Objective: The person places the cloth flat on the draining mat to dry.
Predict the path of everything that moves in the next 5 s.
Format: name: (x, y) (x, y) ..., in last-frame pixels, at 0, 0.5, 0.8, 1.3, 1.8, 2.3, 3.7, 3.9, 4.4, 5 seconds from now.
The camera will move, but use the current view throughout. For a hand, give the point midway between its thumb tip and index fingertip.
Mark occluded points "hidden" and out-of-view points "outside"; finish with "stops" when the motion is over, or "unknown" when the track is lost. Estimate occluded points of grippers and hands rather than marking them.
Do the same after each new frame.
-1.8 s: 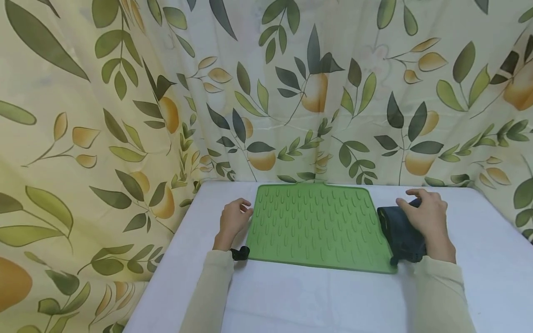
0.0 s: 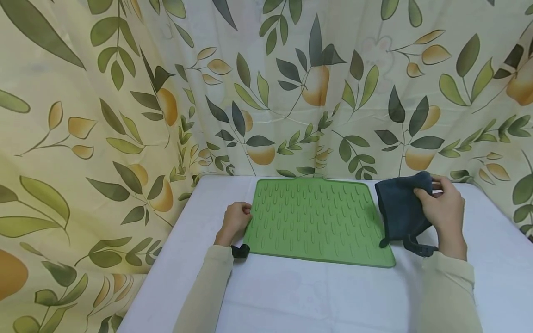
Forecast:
dark blue-grey cloth: (404, 207) (382, 195) (366, 194) (340, 192) (311, 203) (308, 213) (320, 216) (320, 216) (321, 215) (320, 211)
left hand: (260, 210) (261, 210) (261, 210) (261, 210) (260, 210) (261, 210) (273, 203) (287, 200) (309, 197) (306, 196)
right hand: (431, 181) (409, 172) (393, 170) (365, 172) (329, 191) (322, 207) (354, 212) (354, 220) (357, 219) (357, 209)

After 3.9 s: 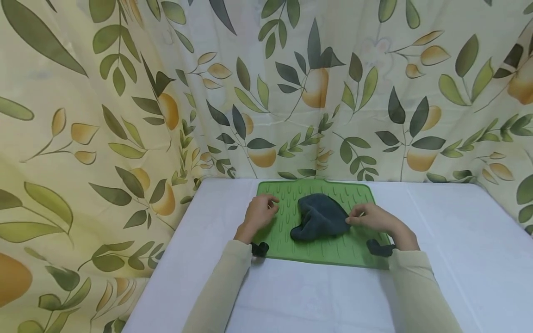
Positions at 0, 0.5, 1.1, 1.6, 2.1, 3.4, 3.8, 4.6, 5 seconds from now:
dark blue-grey cloth: (321, 217) (322, 217) (321, 213) (323, 210) (323, 218) (322, 212) (322, 207) (313, 199) (313, 200)
left hand: (288, 202) (311, 199) (307, 197) (295, 186) (296, 201) (287, 210) (287, 204) (279, 189) (279, 188)
right hand: (355, 221) (358, 221) (358, 210) (362, 198) (366, 220) (367, 213) (367, 206) (362, 191) (360, 189)

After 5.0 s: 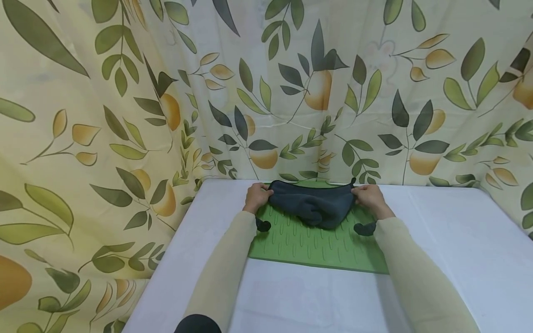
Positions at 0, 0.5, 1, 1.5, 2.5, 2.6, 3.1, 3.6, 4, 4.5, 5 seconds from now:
dark blue-grey cloth: (314, 203) (314, 204) (316, 205) (318, 205) (318, 203) (318, 203) (318, 203) (324, 206) (323, 211) stops
left hand: (280, 190) (279, 195) (308, 209) (301, 199) (320, 226) (321, 225) (318, 225) (304, 206) (299, 219) (298, 224) (298, 223)
right hand: (362, 191) (364, 201) (348, 228) (359, 215) (363, 215) (363, 215) (364, 214) (371, 205) (373, 210) (375, 218) (373, 234)

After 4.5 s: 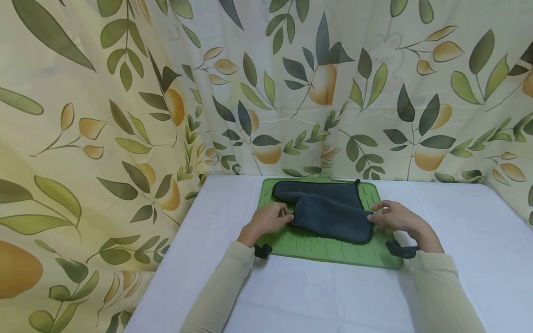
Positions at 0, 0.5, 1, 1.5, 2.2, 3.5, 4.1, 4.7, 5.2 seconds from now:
dark blue-grey cloth: (326, 211) (327, 211) (326, 212) (322, 211) (322, 218) (318, 220) stops
left hand: (302, 219) (302, 219) (297, 224) (282, 226) (285, 230) (275, 231) (279, 231) (277, 232) (280, 227)
right hand: (379, 214) (377, 230) (377, 230) (378, 231) (379, 231) (376, 237) (378, 243) (381, 244) (373, 233)

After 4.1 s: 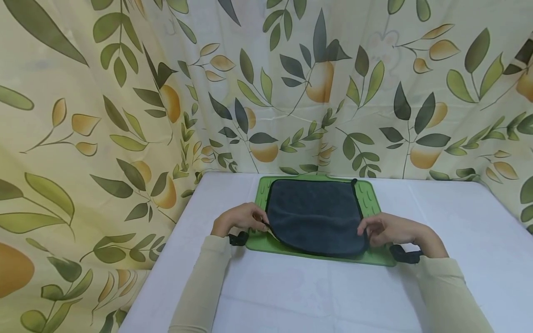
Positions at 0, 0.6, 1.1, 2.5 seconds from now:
right hand: (374, 241) (377, 241) (369, 230) (370, 236)

